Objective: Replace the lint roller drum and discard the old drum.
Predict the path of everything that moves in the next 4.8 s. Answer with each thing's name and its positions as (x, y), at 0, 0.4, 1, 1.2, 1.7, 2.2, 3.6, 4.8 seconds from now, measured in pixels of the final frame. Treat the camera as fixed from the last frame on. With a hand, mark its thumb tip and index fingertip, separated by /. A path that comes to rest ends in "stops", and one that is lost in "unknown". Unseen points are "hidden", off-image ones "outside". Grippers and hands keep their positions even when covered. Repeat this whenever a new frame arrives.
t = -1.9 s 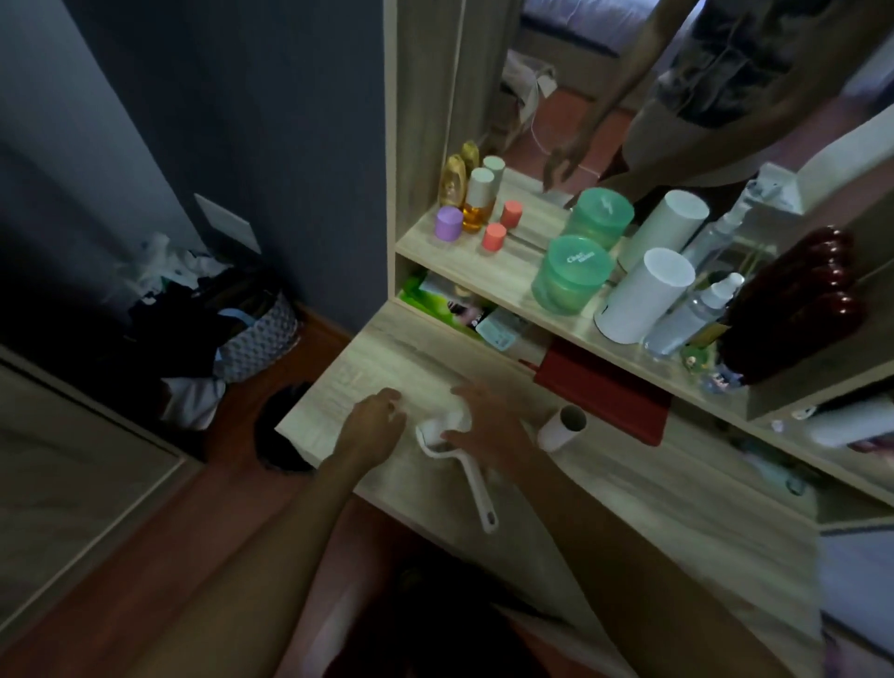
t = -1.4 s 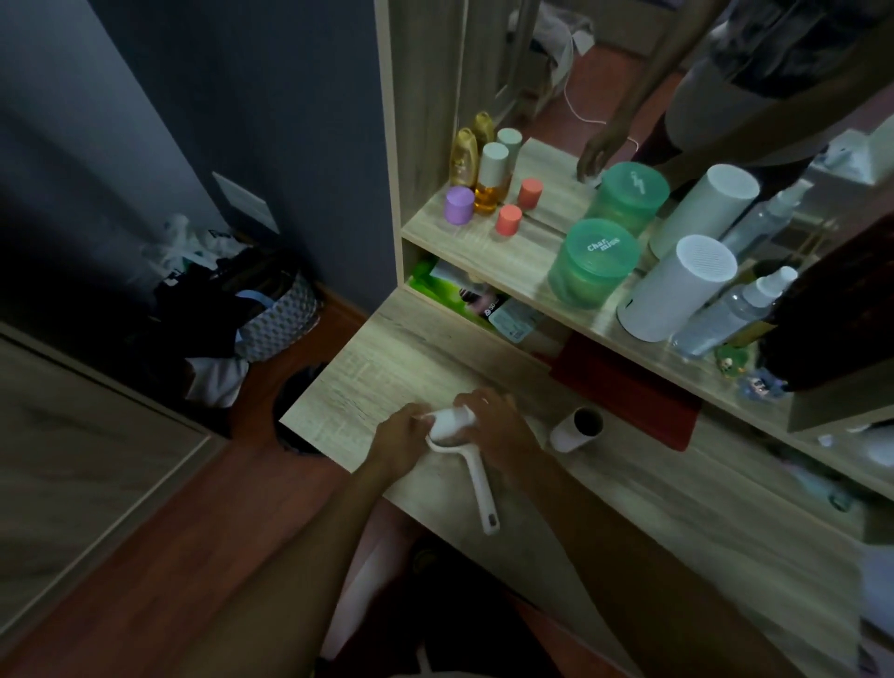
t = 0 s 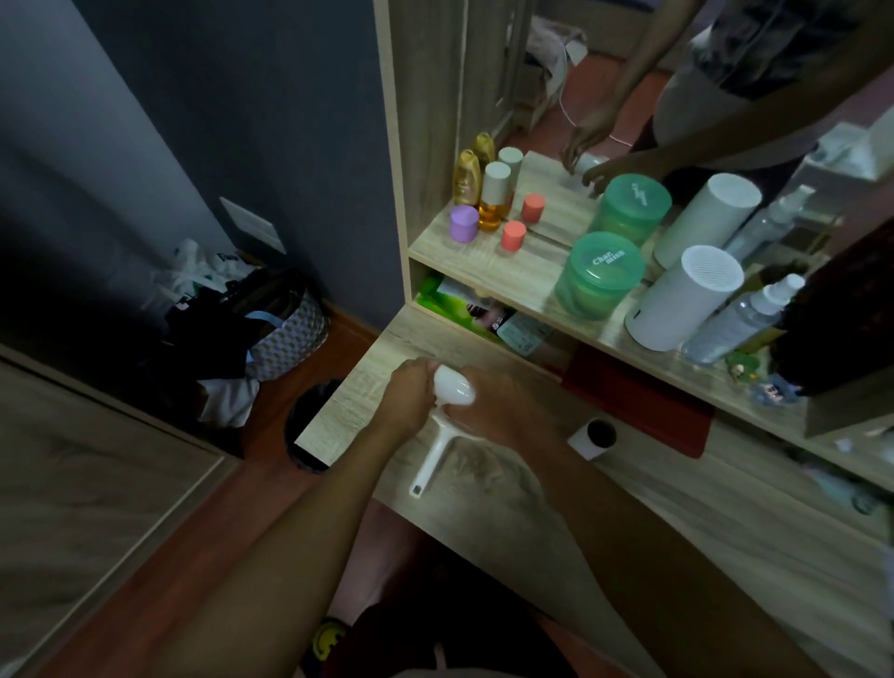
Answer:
white lint roller handle: (441, 442) (418, 437) (456, 427) stops
white lint roller drum: (454, 387) (469, 355) (488, 354) (486, 360) (455, 378) (457, 398) (426, 379) (535, 350)
left hand: (433, 379)/(437, 369) (415, 380)/(425, 374) (413, 374)/(407, 391) (428, 371)/(407, 392) (443, 338)/(463, 355) (421, 347)/(443, 382) (380, 350)/(406, 382) (499, 486)/(503, 470)
right hand: (444, 403)/(456, 374) (443, 363)/(464, 337) (470, 338)/(480, 324) (466, 346)/(476, 329) (441, 412)/(455, 396) (442, 379)/(458, 398) (497, 372)/(504, 379) (543, 342)/(546, 341)

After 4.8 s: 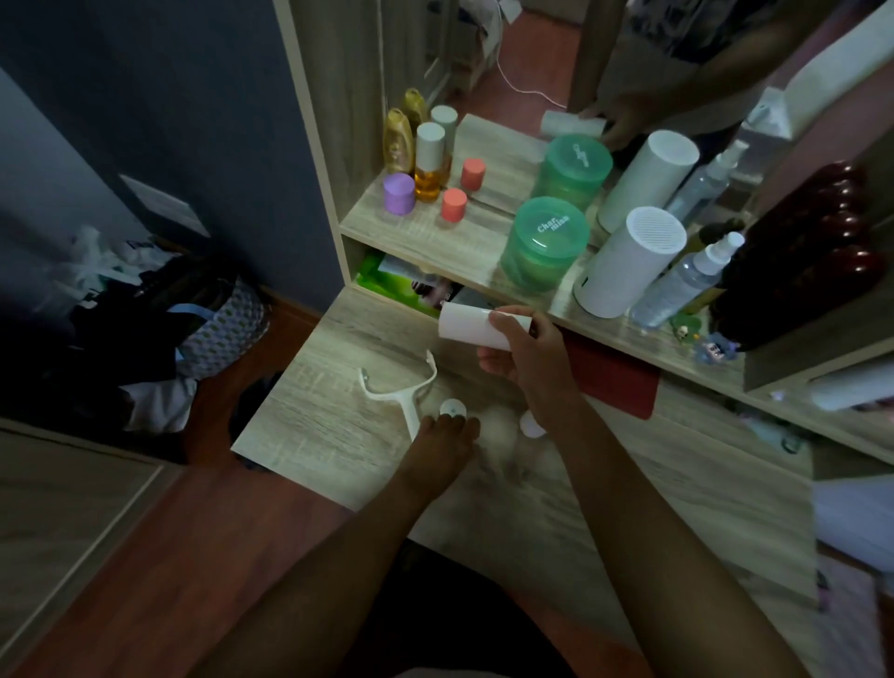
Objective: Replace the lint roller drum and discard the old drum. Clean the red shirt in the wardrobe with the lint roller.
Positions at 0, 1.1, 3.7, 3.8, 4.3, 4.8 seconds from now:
white lint roller drum: (483, 327) (275, 320) hidden hidden (60, 477) hidden
left hand: (458, 468)/(461, 452) (210, 397)/(178, 361) (134, 359)/(146, 337) (92, 341)/(113, 318) (145, 225)/(158, 180) (383, 360)/(387, 344)
right hand: (492, 318)/(495, 316) (315, 303)/(326, 290) (155, 379)/(195, 357) (109, 351)/(161, 324) (226, 315)/(284, 273) (508, 406)/(533, 372)

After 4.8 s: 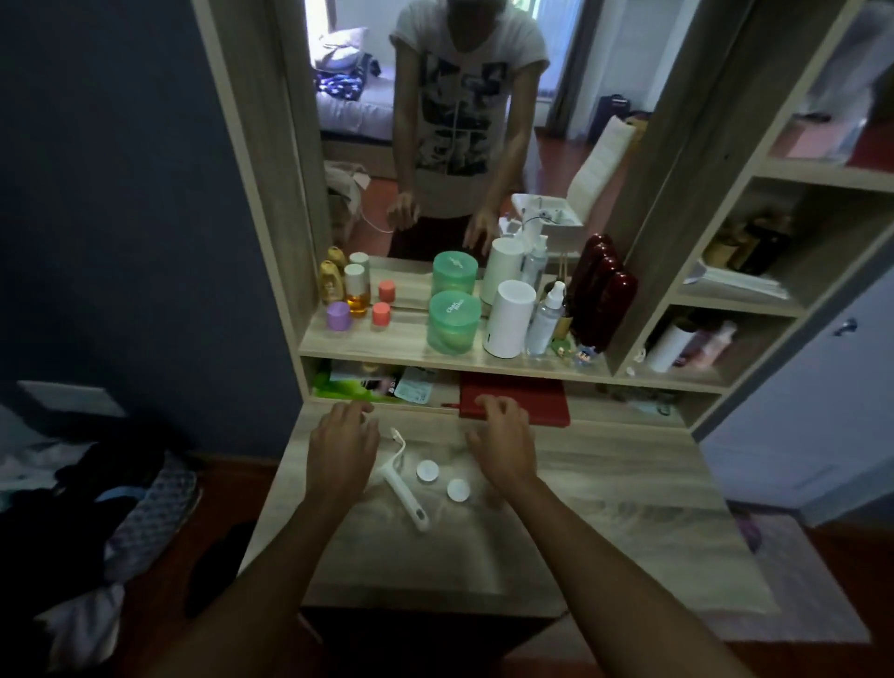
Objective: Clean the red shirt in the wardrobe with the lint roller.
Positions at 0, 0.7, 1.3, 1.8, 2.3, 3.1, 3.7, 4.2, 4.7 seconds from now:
white lint roller drum: (493, 441) (486, 432) (495, 410) (414, 385) (366, 381) (344, 386) (349, 383) (363, 380) (356, 417)
round white end cap: (427, 471) (427, 471) (403, 432) (379, 393) (330, 388) (313, 392) (316, 392) hidden hidden
round white end cap: (458, 489) (458, 489) (458, 489) (458, 489) (458, 489) (441, 461) (382, 370) (381, 356) hidden
left hand: (372, 425)/(370, 413) (380, 464)/(379, 444) (432, 497)/(429, 491) (381, 381)/(392, 378) (330, 376)/(345, 373) (309, 376)/(314, 377) (313, 377)/(316, 379) (339, 374)/(338, 385) (356, 388)/(374, 391)
right hand: (471, 432)/(479, 403) (495, 425)/(493, 418) (504, 402)/(501, 394) (428, 372)/(432, 364) (371, 371)/(374, 365) (431, 463)/(432, 452) (380, 369)/(378, 360) (371, 366)/(374, 354) (364, 382)/(374, 358)

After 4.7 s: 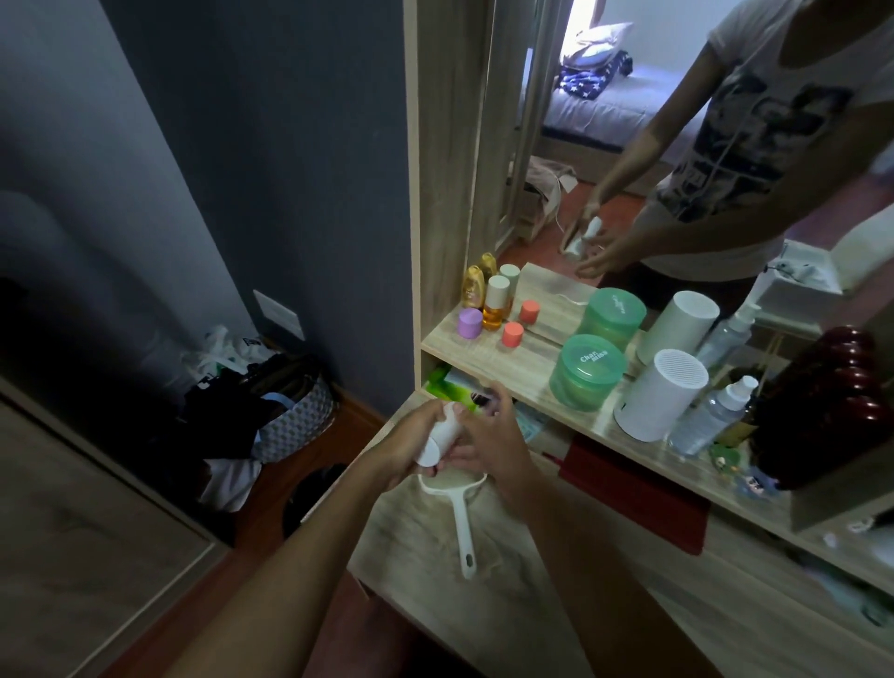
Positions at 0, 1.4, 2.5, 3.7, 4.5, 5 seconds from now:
white lint roller handle: (460, 512) (480, 454) (508, 461) (168, 334) outside outside
white lint roller drum: (440, 435) (445, 430) (464, 427) (133, 308) outside outside
wooden sliding wardrobe door: (84, 538) (84, 538) (84, 538) (84, 538) outside outside
left hand: (446, 409)/(463, 418) (439, 419)/(455, 398) (460, 397)/(475, 395) outside outside outside
right hand: (457, 405)/(480, 382) (435, 476)/(490, 386) (499, 384)/(483, 401) (164, 348)/(169, 350) outside outside

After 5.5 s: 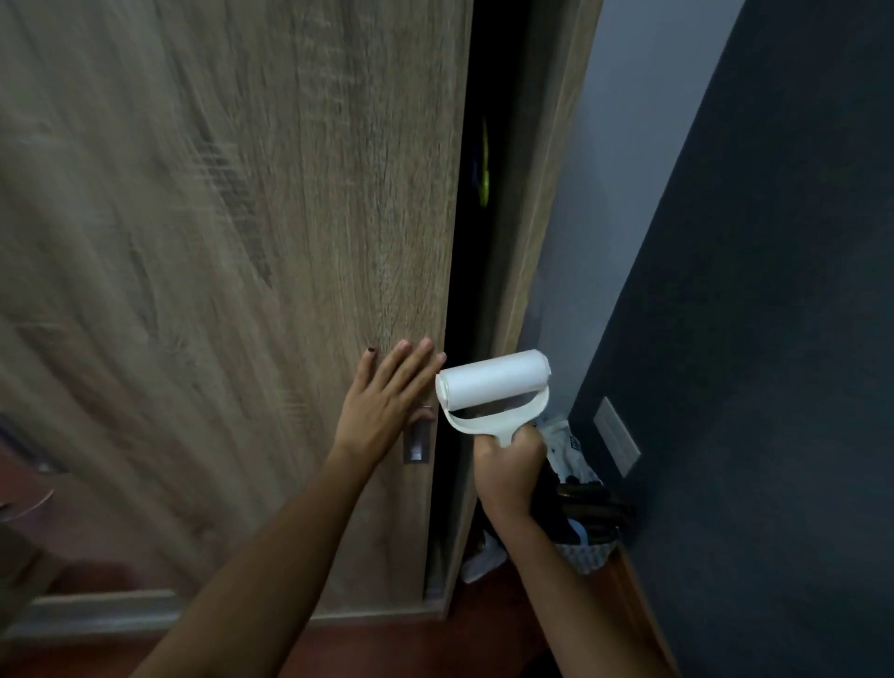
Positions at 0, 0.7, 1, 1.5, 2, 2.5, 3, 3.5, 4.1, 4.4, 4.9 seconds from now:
white lint roller handle: (501, 426) (374, 414) (326, 384) (270, 368) (231, 365) (204, 366) (237, 323) (423, 278) (313, 238) (255, 190) (228, 305)
white lint roller drum: (493, 380) (357, 366) (306, 339) (247, 328) (203, 328) (173, 328) (217, 271) (413, 234) (288, 192) (224, 134) (196, 273)
wooden sliding wardrobe door: (251, 294) (63, 327) outside outside outside outside outside stops
red polo shirt on pink hanger: hidden (329, 259) (329, 259) (329, 259) (329, 259) (329, 259) (329, 259) (329, 259) (243, 289) (221, 297) (180, 280)
left hand: (426, 404)/(437, 352) (303, 405)/(286, 348) (251, 409)/(191, 345) (163, 405)/(63, 353) (94, 415)/(15, 352) (20, 415)/outside (93, 322)/(32, 266) (338, 244)/(295, 214) (153, 220)/(132, 216) (44, 257)/(49, 252) outside
right hand: (480, 429)/(482, 434) (346, 420)/(379, 379) (300, 388)/(299, 405) (249, 374)/(256, 398) (211, 372)/(219, 396) (190, 379)/(189, 396) (206, 322)/(210, 326) (402, 272)/(402, 291) (286, 235)/(299, 266) (224, 184)/(236, 217) (212, 312)/(218, 331)

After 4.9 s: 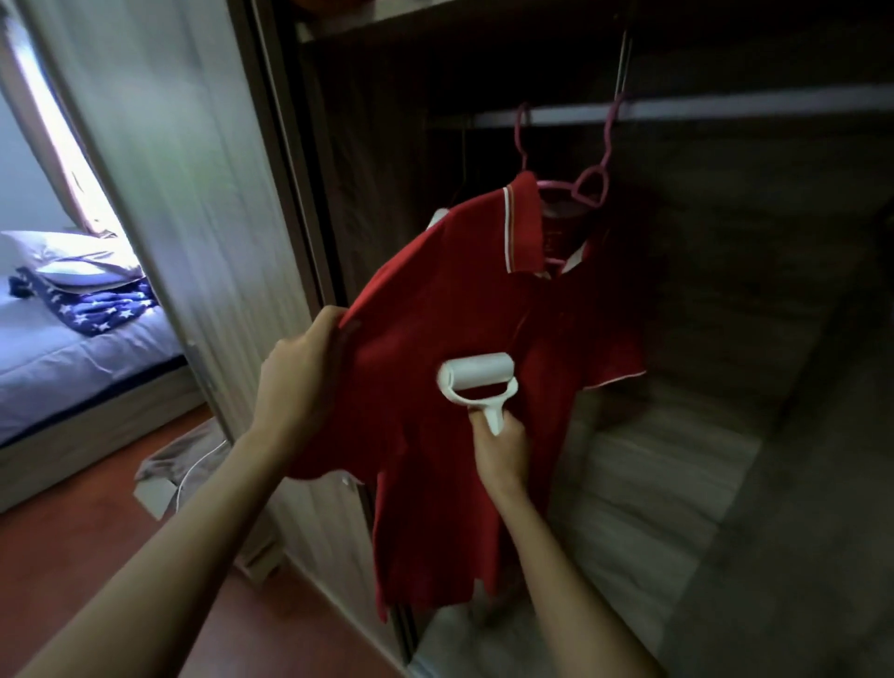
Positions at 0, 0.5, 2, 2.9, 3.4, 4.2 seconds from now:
white lint roller handle: (492, 408) (490, 415) (486, 471) (545, 427) (524, 416) (609, 340)
white lint roller drum: (476, 370) (482, 376) (478, 434) (532, 395) (504, 387) (599, 304)
red polo shirt on pink hanger: (461, 377) (468, 357) (489, 354) (495, 368) (489, 366) (481, 363)
left hand: (350, 332)/(348, 320) (354, 347)/(353, 336) (379, 357)/(355, 365) (396, 365)/(415, 320) unknown
right hand: (477, 411)/(475, 432) (474, 416)/(474, 438) (475, 480)/(486, 476) (539, 434)/(539, 432) (520, 423)/(519, 418) (599, 345)/(602, 345)

